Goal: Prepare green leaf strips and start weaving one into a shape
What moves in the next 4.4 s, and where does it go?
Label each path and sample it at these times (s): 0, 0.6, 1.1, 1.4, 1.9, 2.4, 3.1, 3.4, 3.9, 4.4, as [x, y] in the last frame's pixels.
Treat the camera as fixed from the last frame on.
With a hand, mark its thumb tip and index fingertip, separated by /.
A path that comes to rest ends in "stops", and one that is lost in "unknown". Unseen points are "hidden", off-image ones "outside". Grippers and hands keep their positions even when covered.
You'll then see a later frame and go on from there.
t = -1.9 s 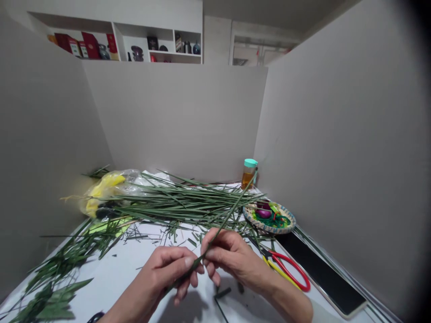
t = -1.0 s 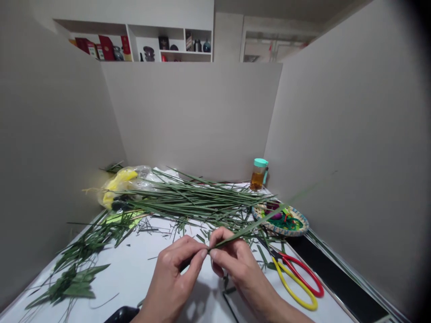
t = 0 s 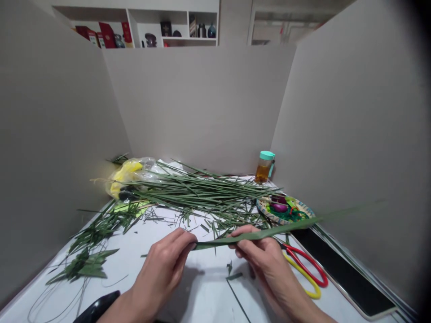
long green leaf strip: [253, 236] [251, 284] [248, 279] [247, 282] [237, 285] [200, 287] [183, 282] stops
slim brown-handled craft knife: hidden [250, 259] [250, 259] [250, 259] [245, 263] [198, 252] [198, 264] [197, 265] [196, 267] [195, 269]
left hand: [190, 242]/[199, 245] [151, 301]/[182, 287] [169, 287]/[187, 278] [173, 290]/[183, 278] [170, 290]/[187, 282] [168, 300]/[186, 279] [157, 304]/[180, 289] [164, 295]/[180, 284] [162, 296]/[180, 289] [173, 274]/[175, 278]
right hand: [236, 238]/[233, 236] [259, 284]/[251, 282] [282, 284]/[268, 280] [273, 252]/[269, 260] [253, 248]/[245, 254] [188, 260]/[187, 269] [186, 276]/[185, 280] [186, 276]/[185, 283] stops

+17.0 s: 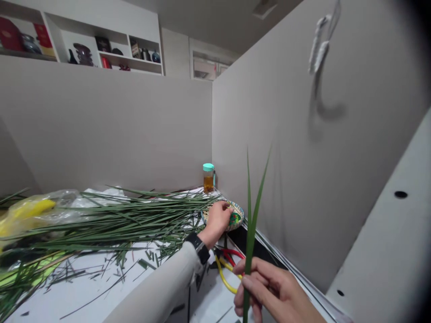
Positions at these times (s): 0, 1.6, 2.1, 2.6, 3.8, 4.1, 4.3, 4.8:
long green leaf strip: [250, 247] [136, 253] [137, 255] [144, 242] [158, 242] [162, 241] [169, 238] [159, 252]
right hand: [238, 268]/[234, 280] [136, 282]/[127, 303] [141, 284]/[130, 281] [147, 260]/[140, 270] [157, 235]/[160, 245] [162, 231]/[159, 243] [168, 225]/[166, 232] [162, 239]/[161, 246]

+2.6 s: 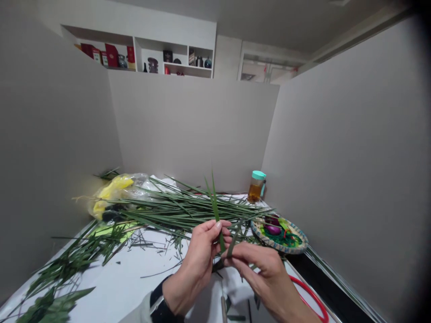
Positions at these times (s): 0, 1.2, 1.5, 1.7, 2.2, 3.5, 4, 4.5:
long green leaf strip: [221, 239] [240, 244] [244, 245] [249, 244] [245, 256] [237, 266] [239, 268] [236, 262]
left hand: [231, 225]/[230, 225] [252, 239]/[242, 248] [253, 239]/[244, 262] [259, 244]/[252, 265] [252, 281]/[246, 275] unknown
right hand: [228, 259]/[222, 266] [241, 238]/[240, 248] [245, 235]/[240, 246] [250, 231]/[244, 237] [249, 244]/[244, 250] [239, 254]/[235, 257] [248, 243]/[245, 246] [255, 233]/[251, 235]

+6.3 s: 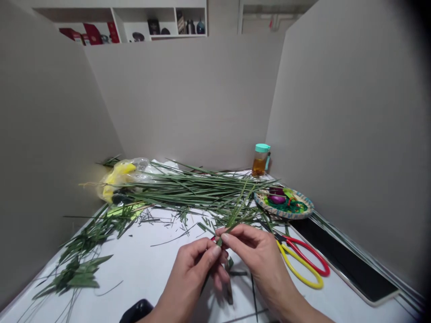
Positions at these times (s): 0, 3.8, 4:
long green leaf strip: [224, 236] hidden [227, 200]
right hand: [220, 233]/[221, 244] [285, 191]/[287, 187] [290, 190]/[286, 185]

